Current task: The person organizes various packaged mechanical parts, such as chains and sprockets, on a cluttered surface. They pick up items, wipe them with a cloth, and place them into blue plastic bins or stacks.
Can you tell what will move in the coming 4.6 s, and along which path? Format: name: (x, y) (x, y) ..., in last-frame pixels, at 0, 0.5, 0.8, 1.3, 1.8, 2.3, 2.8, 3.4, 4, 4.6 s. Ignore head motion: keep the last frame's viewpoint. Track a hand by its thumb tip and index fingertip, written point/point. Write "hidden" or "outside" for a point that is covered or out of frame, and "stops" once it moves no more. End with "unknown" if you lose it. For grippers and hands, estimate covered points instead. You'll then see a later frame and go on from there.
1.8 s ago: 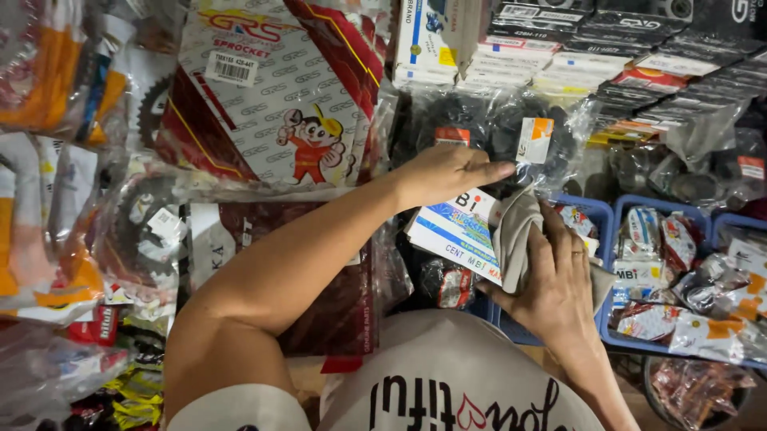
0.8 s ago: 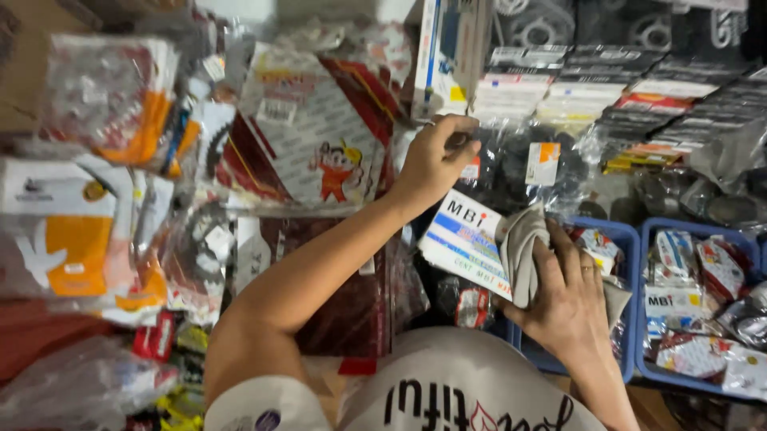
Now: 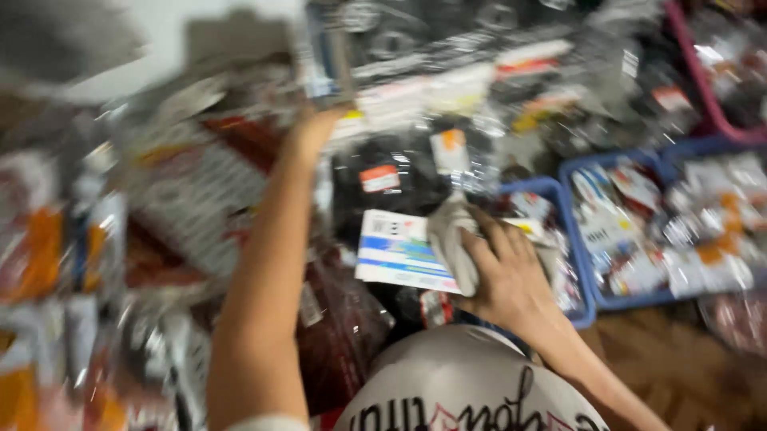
grey wiping cloth: (455, 239) (458, 239) (456, 242) (455, 248) (460, 245) (453, 246) (463, 238) (554, 248) (457, 208) (447, 211)
white and blue MBI chain box: (326, 57) (331, 63) (323, 74) (317, 70) (319, 61) (320, 62) (266, 114) (433, 246) (449, 236) (431, 235)
left hand: (332, 108)/(316, 111) (359, 128)/(321, 101) (356, 130)/(323, 111) (361, 110)/(362, 105) (345, 105)/(327, 102) (295, 69)/(309, 68) (142, 173)/(147, 153) (380, 226)/(382, 221) (374, 184)/(390, 148) (367, 179)/(397, 171)
right hand: (451, 299)/(462, 233) (453, 292)/(463, 227) (462, 292)/(459, 228) (454, 296)/(459, 229) (454, 293)/(463, 228) (451, 294)/(458, 230) (466, 276)/(468, 235) (559, 248)/(573, 234) (470, 211)/(440, 194) (437, 242)/(444, 213)

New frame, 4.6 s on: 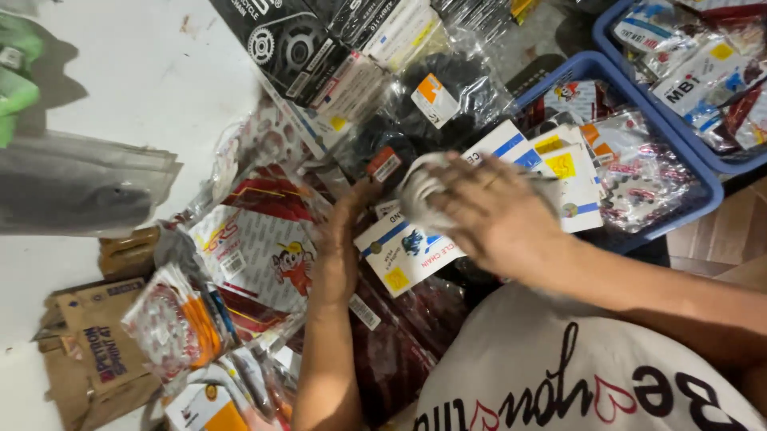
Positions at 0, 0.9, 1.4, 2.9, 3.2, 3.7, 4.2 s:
grey wiping cloth: (431, 192) (449, 177) (447, 183) (478, 193) (565, 156) (457, 163) (385, 248)
white and blue MBI chain box: (306, 110) (296, 94) (301, 97) (259, 265) (413, 249) (415, 248) (445, 211)
left hand: (337, 209)/(371, 176) (337, 137)/(314, 137) (346, 123)/(332, 135) (255, 321)/(261, 300) (352, 283)/(365, 256) (360, 240)/(351, 229) (437, 306)/(365, 209)
right hand: (438, 226)/(429, 195) (448, 215)/(445, 178) (445, 215)/(452, 178) (479, 202)/(470, 180) (591, 163)/(597, 101) (463, 181)/(463, 149) (399, 273)/(381, 248)

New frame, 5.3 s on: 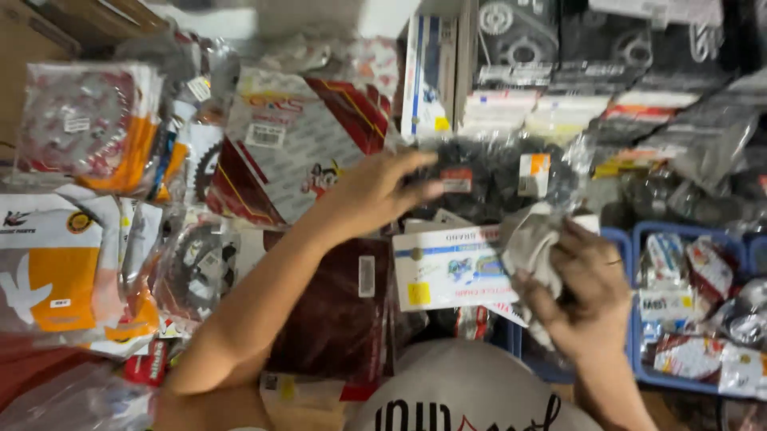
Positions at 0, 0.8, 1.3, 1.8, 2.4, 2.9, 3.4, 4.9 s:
grey wiping cloth: (533, 249) (505, 230) (503, 229) (508, 231) (639, 262) (545, 209) (445, 249) (442, 258)
white and blue MBI chain box: (429, 78) (431, 62) (428, 52) (428, 41) (465, 245) (483, 244) (489, 238) (482, 239)
white and blue MBI chain box: hidden hidden hidden (438, 84) (438, 84) (438, 84) (438, 84) (425, 64)
left hand: (435, 181)/(432, 157) (436, 114)/(404, 74) (447, 95)/(425, 89) (417, 41)/(418, 46) (397, 283)/(409, 259) (428, 231)/(443, 222) (407, 212)/(430, 174) (430, 108)/(402, 82)
right hand: (522, 281)/(544, 261) (492, 260)/(509, 233) (490, 260)/(510, 231) (496, 258)/(515, 230) (679, 276)/(691, 234) (529, 232)/(544, 213) (437, 270)/(431, 260) (443, 298)/(444, 272)

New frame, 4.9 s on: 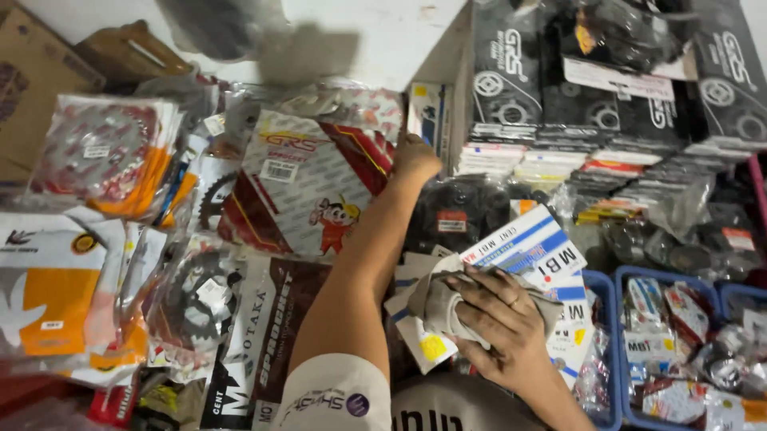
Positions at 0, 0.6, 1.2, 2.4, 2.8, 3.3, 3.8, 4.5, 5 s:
grey wiping cloth: (453, 302) (450, 302) (451, 305) (501, 265) (534, 266) (530, 292) (548, 274) (535, 295) (547, 296)
white and blue MBI chain box: (489, 285) (489, 285) (489, 285) (489, 285) (489, 285) (489, 285) (489, 285) (489, 285) (464, 290)
white and blue MBI chain box: (427, 122) (428, 109) (435, 113) (428, 305) (446, 292) (460, 282) (398, 172) (433, 104) (449, 134)
left hand: (429, 161)/(405, 135) (427, 147)/(414, 137) (427, 111)/(426, 112) (409, 295)/(398, 267) (443, 345)/(433, 261) (439, 341)/(429, 258) (388, 210)/(393, 172) (449, 124)/(428, 126) (436, 284)/(469, 226)
right hand: (453, 340)/(455, 315) (447, 336)/(449, 310) (455, 336)/(456, 312) (493, 250)/(512, 229) (534, 255)/(543, 235) (525, 304)/(550, 271) (556, 293)/(563, 270) (549, 323)/(559, 296) (568, 320)/(576, 285)

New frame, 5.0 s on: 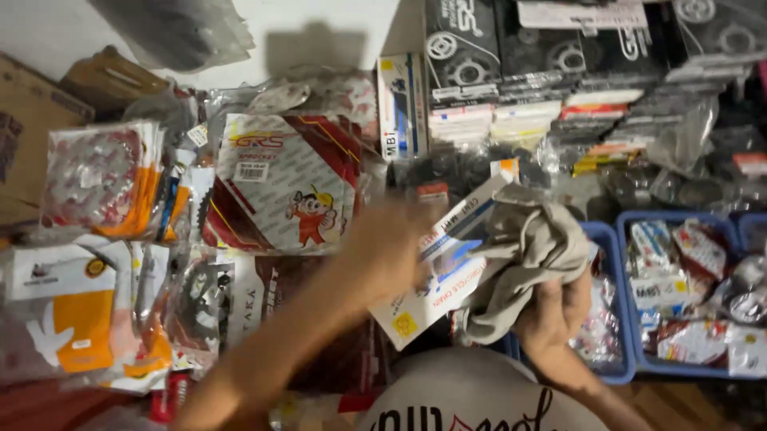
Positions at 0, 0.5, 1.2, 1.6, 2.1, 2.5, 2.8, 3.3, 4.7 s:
grey wiping cloth: (525, 255) (573, 267) (539, 267) (543, 267) (540, 261) (472, 227) (455, 221) (596, 244) (505, 232)
white and blue MBI chain box: hidden hidden hidden hidden hidden hidden hidden (512, 284) (452, 266)
white and blue MBI chain box: (444, 287) (444, 287) (444, 287) (444, 287) (444, 287) (482, 262) (483, 259) (488, 244) (383, 112)
white and blue MBI chain box: (443, 263) (472, 252) (398, 99) (396, 92) (401, 109) (401, 109) (401, 109) (401, 109) hidden
left hand: (420, 262)/(443, 199) (431, 315)/(436, 237) (413, 111)/(409, 101) (411, 123)/(405, 112) (441, 239)/(447, 194) (429, 310)/(434, 230) (431, 317)/(428, 240) (444, 291)/(436, 219) (407, 309)/(435, 222)
right hand: (548, 275)/(552, 238) (596, 281)/(639, 253) (550, 282)/(561, 263) (551, 284)/(562, 263) (539, 273)/(553, 260) (456, 265)/(458, 234) (451, 266)/(427, 240) (586, 286)/(617, 255) (510, 262)/(505, 231)

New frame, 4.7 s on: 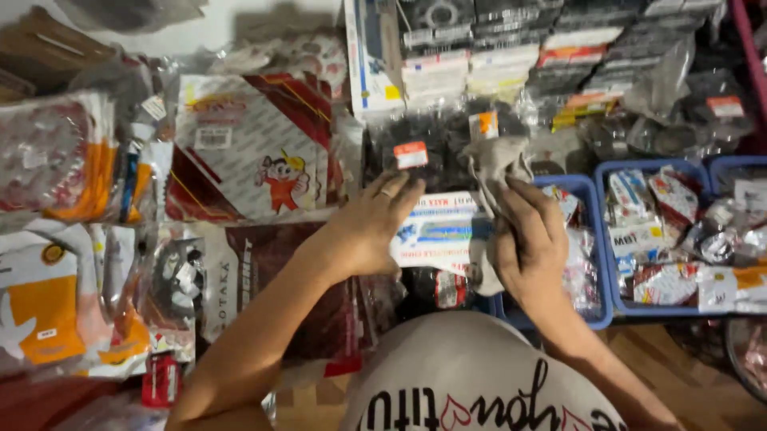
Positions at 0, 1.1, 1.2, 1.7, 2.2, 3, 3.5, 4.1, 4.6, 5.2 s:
grey wiping cloth: (497, 192) (546, 225) (538, 223) (532, 231) (523, 222) (511, 213) (440, 168) (548, 224) (595, 233) (555, 218)
white and blue MBI chain box: hidden (434, 241) (434, 241) (434, 241) (434, 241) (434, 241) (481, 233) (470, 227) (464, 254) outside
white and blue MBI chain box: (441, 230) (462, 172) (430, 119) outside (373, 26) (362, 25) (372, 39) stops
left hand: (394, 276)/(422, 183) (422, 234)/(415, 154) (414, 198)/(396, 124) (382, 27)/(367, 23) (374, 63)/(365, 54) (385, 65)/(387, 43) (397, 239)/(409, 179) (420, 246)/(451, 188) (415, 263)/(434, 196) (352, 9)/(312, 9)
right hand: (502, 223)/(498, 189) (571, 232)/(599, 188) (560, 235)/(585, 191) (546, 239)/(555, 201) (539, 235)/(539, 201) (526, 225)/(525, 194) (420, 245)/(416, 214) (550, 245)/(545, 211) (619, 246)/(637, 211) (557, 253)/(563, 214)

